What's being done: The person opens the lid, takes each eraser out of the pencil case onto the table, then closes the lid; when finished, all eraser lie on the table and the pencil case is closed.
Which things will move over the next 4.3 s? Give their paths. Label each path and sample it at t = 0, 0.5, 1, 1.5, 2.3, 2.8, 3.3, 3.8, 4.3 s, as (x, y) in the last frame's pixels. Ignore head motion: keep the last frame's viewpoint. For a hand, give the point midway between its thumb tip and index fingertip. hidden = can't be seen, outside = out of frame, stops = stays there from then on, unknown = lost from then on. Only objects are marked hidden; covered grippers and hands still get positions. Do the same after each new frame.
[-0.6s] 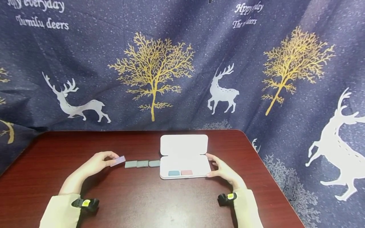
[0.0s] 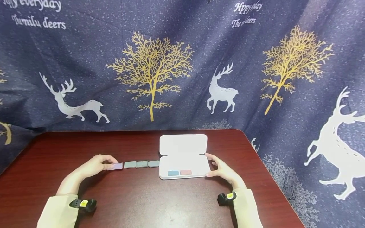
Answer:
left hand: (115, 167) (116, 167) (116, 168) (116, 168) (115, 167) (116, 166) (132, 156) (164, 164) (175, 171)

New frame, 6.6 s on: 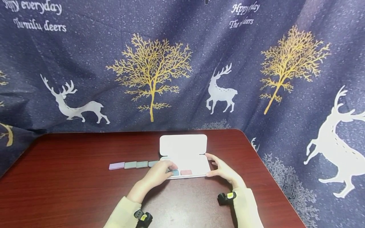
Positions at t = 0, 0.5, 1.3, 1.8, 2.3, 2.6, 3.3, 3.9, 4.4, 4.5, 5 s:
teal blue eraser: (175, 173) (175, 173) (175, 173) (174, 171) (160, 166) (154, 170) stops
left hand: (174, 171) (173, 172) (174, 172) (173, 170) (159, 165) (155, 169) stops

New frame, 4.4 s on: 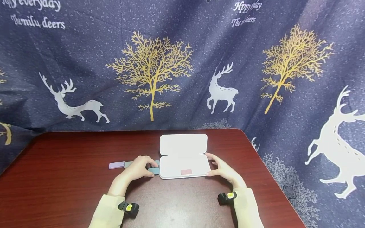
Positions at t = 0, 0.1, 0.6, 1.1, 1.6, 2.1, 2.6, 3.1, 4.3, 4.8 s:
left hand: (154, 172) (154, 172) (155, 171) (169, 169) (183, 175) (186, 174) stops

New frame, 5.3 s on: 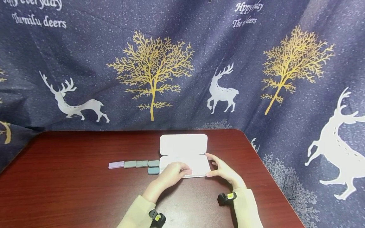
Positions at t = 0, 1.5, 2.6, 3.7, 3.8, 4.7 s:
pink eraser: (188, 172) (166, 166) (141, 172) stops
left hand: (190, 172) (168, 165) (141, 171) stops

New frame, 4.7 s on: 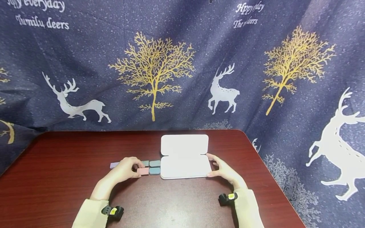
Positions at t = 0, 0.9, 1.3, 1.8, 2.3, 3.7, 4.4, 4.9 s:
left hand: (141, 173) (147, 170) (167, 170) (195, 172) (203, 175) (204, 171) (204, 172) (202, 169)

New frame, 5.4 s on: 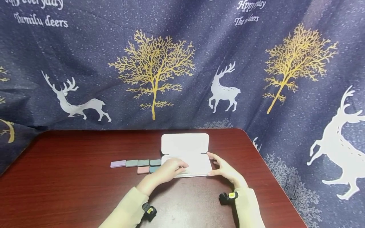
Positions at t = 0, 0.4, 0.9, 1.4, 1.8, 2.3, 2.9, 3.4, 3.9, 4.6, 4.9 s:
white eraser: (185, 170) (170, 168) (154, 166) (139, 165) (132, 169) (131, 170) (132, 172) (132, 171) (132, 171) (133, 170) hidden
left hand: (186, 169) (170, 169) (153, 165) (139, 163) (132, 168) (132, 170) (131, 171) (131, 170) (133, 165) (150, 138) (158, 135)

